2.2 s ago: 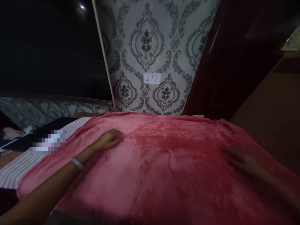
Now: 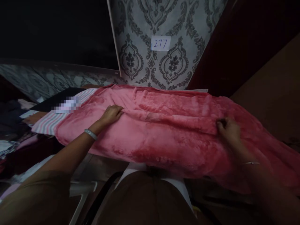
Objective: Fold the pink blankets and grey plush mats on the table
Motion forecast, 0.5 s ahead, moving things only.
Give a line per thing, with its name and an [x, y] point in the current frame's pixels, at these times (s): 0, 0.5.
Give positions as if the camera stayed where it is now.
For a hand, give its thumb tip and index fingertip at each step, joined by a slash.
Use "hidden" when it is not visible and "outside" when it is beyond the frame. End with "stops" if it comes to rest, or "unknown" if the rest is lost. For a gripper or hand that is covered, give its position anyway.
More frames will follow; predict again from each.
right hand: [218, 122]/[215, 121] [214, 132]/[209, 130]

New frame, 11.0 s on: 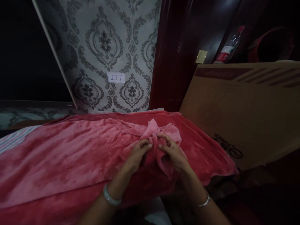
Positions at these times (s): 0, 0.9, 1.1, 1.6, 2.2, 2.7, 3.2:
pink plush blanket: [103, 155] [112, 151] [122, 146] [121, 145] [146, 144] [153, 142] [163, 133]
right hand: [158, 146]/[158, 136] [210, 107]/[210, 104] [211, 108]/[207, 107] [180, 109]/[177, 106] [195, 152]/[201, 140] [207, 151]/[203, 148] [249, 124]/[246, 124]

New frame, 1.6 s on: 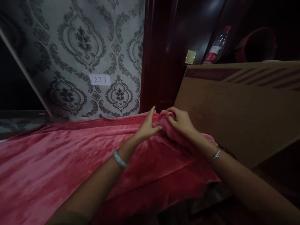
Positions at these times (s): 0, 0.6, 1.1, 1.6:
pink plush blanket: [101, 164] [133, 158] [142, 153] [153, 141]
left hand: [160, 128]/[156, 111] [177, 103]/[179, 100] [182, 102]/[182, 100] [181, 95]/[182, 93]
right hand: [169, 115]/[166, 112] [188, 162]/[194, 148] [201, 160]/[197, 156] [241, 129]/[238, 128]

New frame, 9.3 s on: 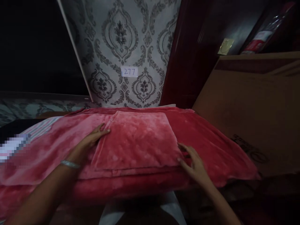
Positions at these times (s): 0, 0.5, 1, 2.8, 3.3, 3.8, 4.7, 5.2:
pink plush blanket: [117, 142] [122, 143] [119, 146] hidden [132, 145] [133, 141] [136, 145] [137, 142]
right hand: [177, 158]/[176, 145] [186, 163]/[177, 147] [184, 164]/[176, 150] unknown

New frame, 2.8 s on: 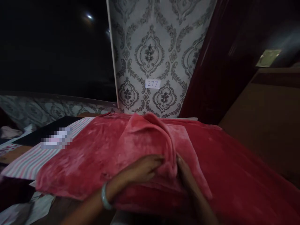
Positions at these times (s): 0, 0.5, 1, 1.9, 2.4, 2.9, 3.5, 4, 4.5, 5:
pink plush blanket: hidden [150, 153] [150, 149] [152, 153] [154, 151] [154, 158] [158, 152] [158, 153] [153, 155] [150, 154]

